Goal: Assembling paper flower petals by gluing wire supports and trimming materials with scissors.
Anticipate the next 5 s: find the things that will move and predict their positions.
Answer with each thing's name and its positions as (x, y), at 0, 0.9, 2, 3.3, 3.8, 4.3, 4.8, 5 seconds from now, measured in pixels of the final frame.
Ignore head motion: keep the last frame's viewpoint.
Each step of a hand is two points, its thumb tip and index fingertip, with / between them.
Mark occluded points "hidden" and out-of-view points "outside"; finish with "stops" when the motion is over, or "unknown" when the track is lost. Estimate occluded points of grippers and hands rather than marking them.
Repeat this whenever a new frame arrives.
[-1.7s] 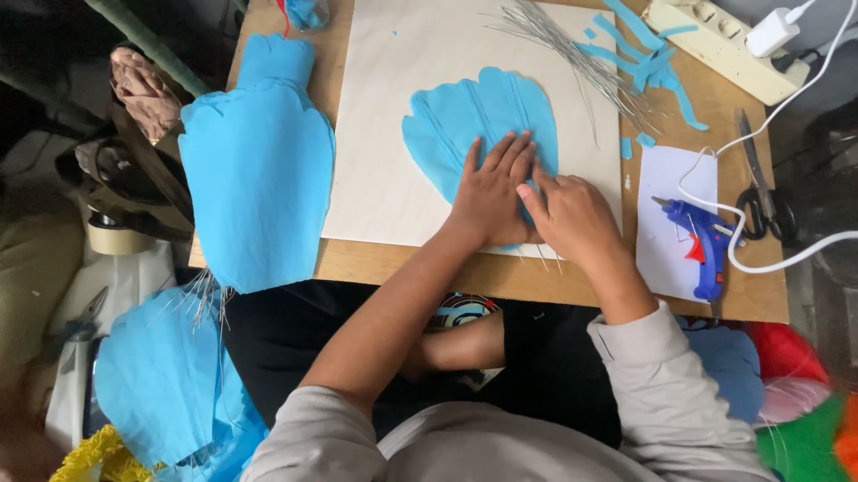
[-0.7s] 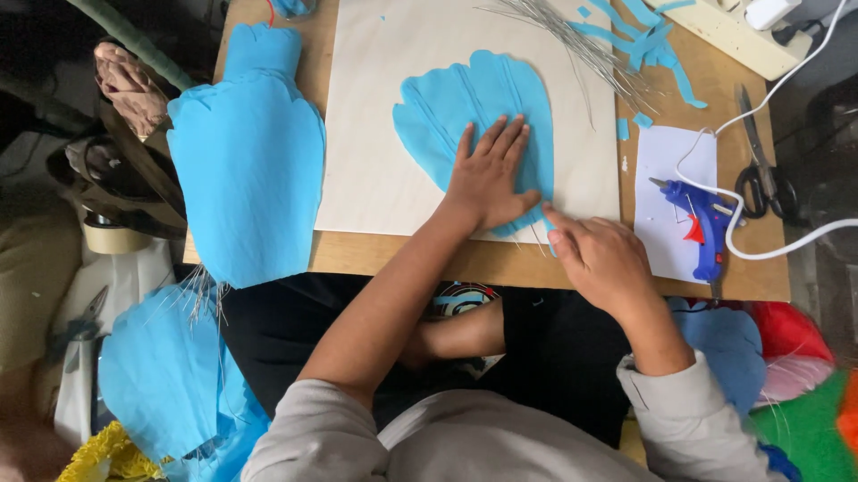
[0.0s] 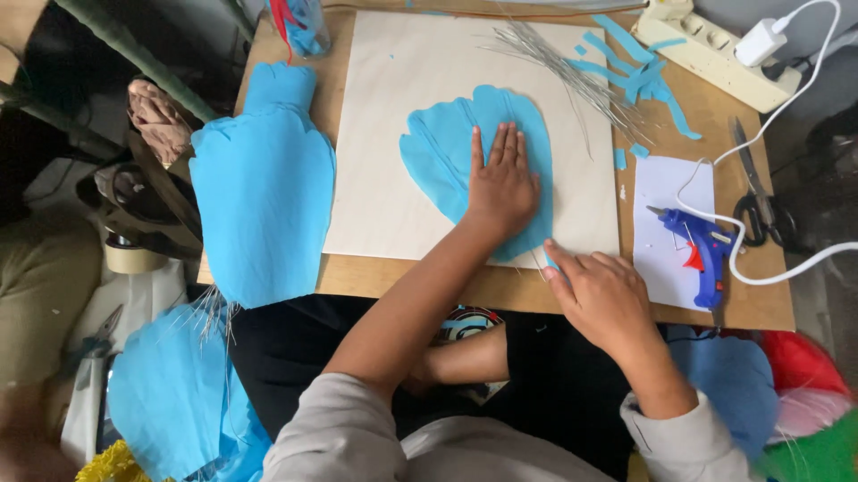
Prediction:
black-handled scissors: (755, 193) (755, 193) (755, 193) hidden (625, 300) (605, 278) (599, 276) (597, 276)
narrow blue paper strip: (551, 262) (554, 268) (557, 273) (535, 286) (518, 231) (527, 220) stops
left hand: (535, 178)/(518, 138) (531, 239)/(536, 202) (534, 267)/(552, 224) (524, 266)/(534, 251) (522, 265)/(527, 258) (526, 254)/(518, 254) stops
right hand: (549, 276)/(550, 247) (559, 249)/(549, 241) (559, 258)/(555, 256) unknown

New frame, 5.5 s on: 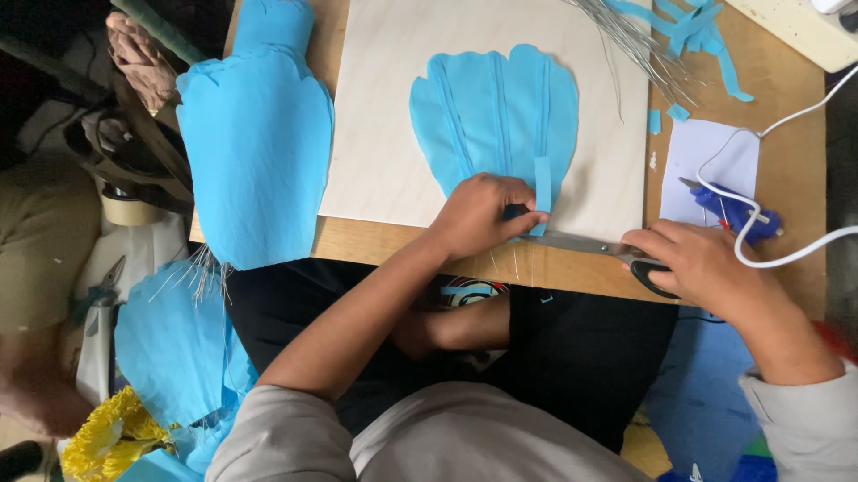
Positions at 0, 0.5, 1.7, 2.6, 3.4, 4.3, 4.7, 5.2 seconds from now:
black-handled scissors: (618, 250) (621, 253) (626, 261) (623, 260) (667, 323) (660, 443) (614, 358) (607, 354)
narrow blue paper strip: (543, 183) (542, 183) (539, 179) (537, 176) (665, 63) hidden hidden hidden
left hand: (539, 219)/(526, 221) (539, 219)/(524, 220) (537, 214)/(524, 217) (537, 213)/(525, 217) (662, 67)/(647, 67) (600, 291)/(598, 274) (513, 289)/(521, 268) (510, 293)/(507, 281)
right hand: (657, 277)/(630, 242) (653, 275)/(632, 244) (656, 283)/(638, 250) (641, 280)/(632, 253) (623, 339)/(642, 299) (645, 423)/(582, 369) (590, 330)/(649, 306) (609, 328)/(640, 303)

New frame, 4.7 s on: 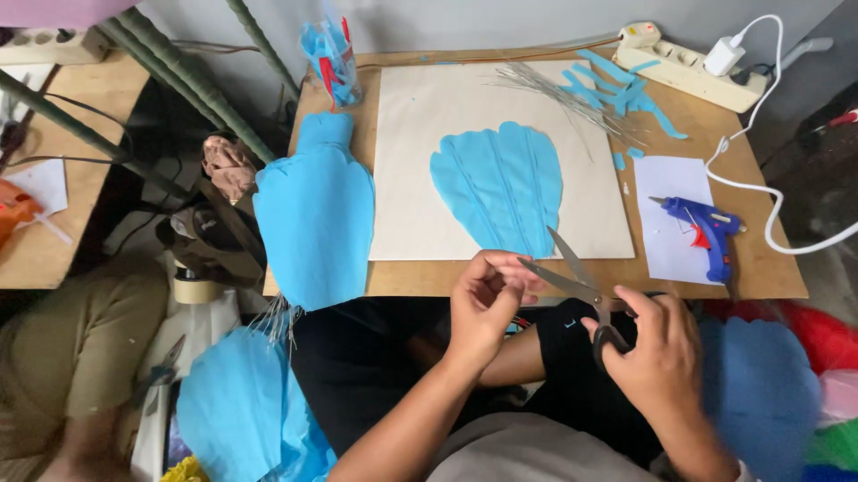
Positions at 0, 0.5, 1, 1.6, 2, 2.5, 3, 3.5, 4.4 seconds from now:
black-handled scissors: (599, 301) (597, 302) (599, 291) (597, 285) (596, 280) (597, 281) (603, 282) (648, 305) (638, 308)
left hand: (520, 281)/(523, 263) (519, 286)/(515, 275) (511, 278)/(512, 274) (513, 270)/(514, 270) (512, 263)/(514, 267) (516, 268)/(516, 270) (513, 274)/(515, 270) (529, 302)/(530, 281) (527, 295)/(539, 295)
right hand: (593, 322)/(628, 285) (608, 319)/(621, 284) (628, 297)/(609, 268) (634, 280)/(609, 261) (633, 277)/(610, 257) (639, 281)/(610, 261) (641, 292)/(618, 262) (691, 317)/(664, 281) (674, 329)/(653, 288)

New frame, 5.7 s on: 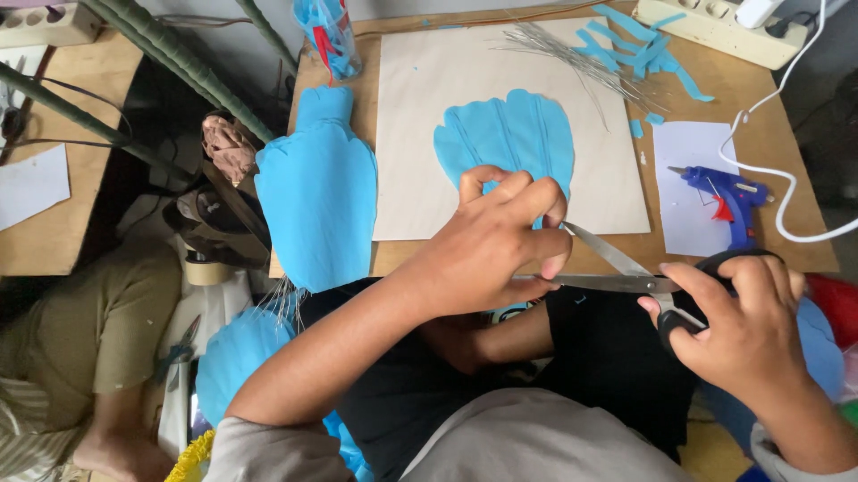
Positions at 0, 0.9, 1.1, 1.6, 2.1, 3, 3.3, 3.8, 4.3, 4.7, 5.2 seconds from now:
black-handled scissors: (656, 285) (665, 279) (671, 274) (686, 298) (818, 204) (743, 176) stops
blue hot glue gun: (729, 194) (729, 194) (729, 194) (729, 194) (729, 194) (729, 194) (700, 200) (666, 236) (593, 254) (571, 250) (568, 247)
left hand: (534, 277)/(535, 272) (569, 277)/(541, 269) (578, 263)/(572, 254) (539, 288)/(526, 282) (524, 377)/(536, 339) (533, 252)/(535, 234) (526, 253)/(530, 240) (521, 243)/(524, 241) stops
right hand: (661, 300)/(668, 266) (654, 309)/(671, 265) (660, 304)/(680, 261) (684, 344)/(696, 297) (813, 231)/(846, 209) (761, 204)/(778, 210) (704, 253)/(734, 247) (701, 301)/(695, 264) (611, 307)/(618, 288) (593, 301)/(600, 290) (589, 299)/(600, 283)

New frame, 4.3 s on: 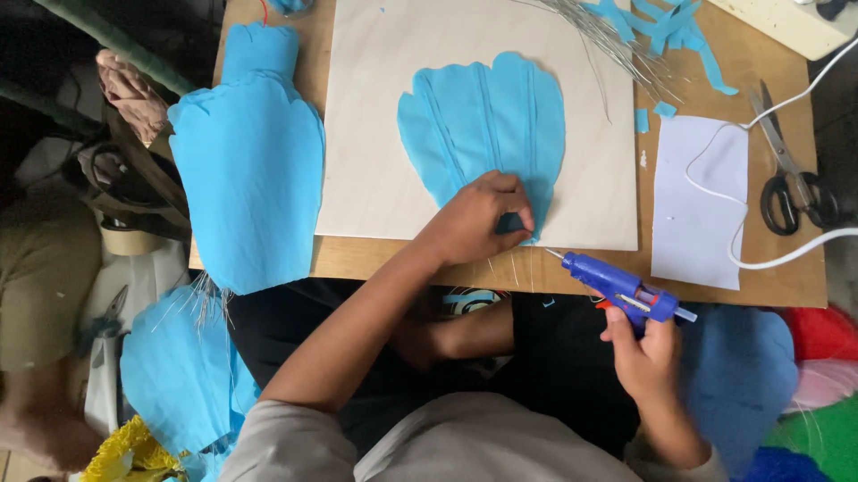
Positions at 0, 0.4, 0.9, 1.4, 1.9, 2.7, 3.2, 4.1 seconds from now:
blue hot glue gun: (625, 291) (602, 286) (597, 281) (601, 282) (660, 282) (674, 281) (660, 281) (729, 217)
left hand: (519, 236)/(525, 230) (517, 235)/(526, 229) (516, 235)/(525, 229) (522, 237)/(523, 230) (525, 234)/(527, 228) (522, 236)/(529, 234) (507, 238)/(524, 232) (464, 330)/(477, 313)
right hand: (613, 312)/(624, 291) (594, 305)/(604, 293) (590, 302)/(605, 285) (592, 300)/(605, 295) (648, 306)/(661, 288) (665, 303)/(669, 286) (650, 303)/(649, 285) (735, 247)/(752, 250)

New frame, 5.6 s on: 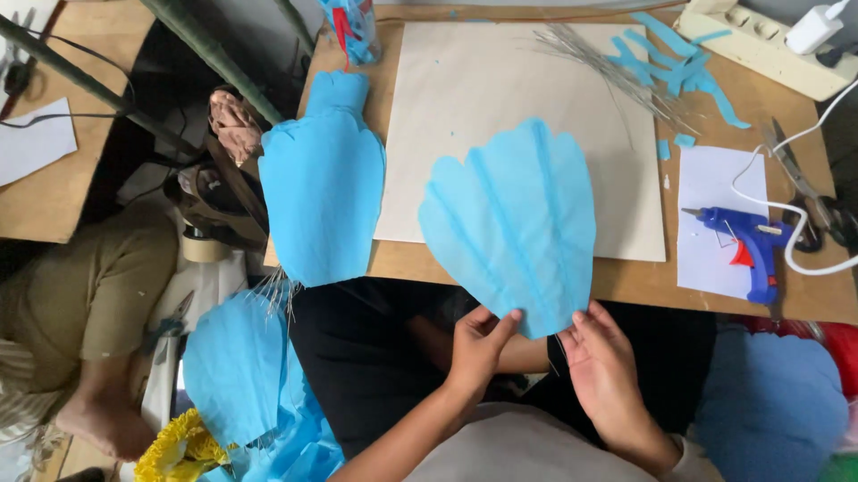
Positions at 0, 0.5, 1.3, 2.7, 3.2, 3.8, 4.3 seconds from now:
blue wire-ribbed paper petal: (512, 224) (505, 247) (504, 243) (526, 238) (552, 228) stops
left hand: (516, 318)/(518, 314) (506, 343)/(502, 348) (502, 346)/(501, 353) (478, 333)/(485, 350) (479, 327)/(469, 314) (518, 323)/(513, 312) (522, 323)/(512, 333)
right hand: (577, 321)/(570, 301) (554, 342)/(550, 339) (552, 339)/(545, 333) (538, 332)/(543, 330) (554, 324)/(561, 325) (552, 324)/(561, 329) (545, 328)/(552, 332)

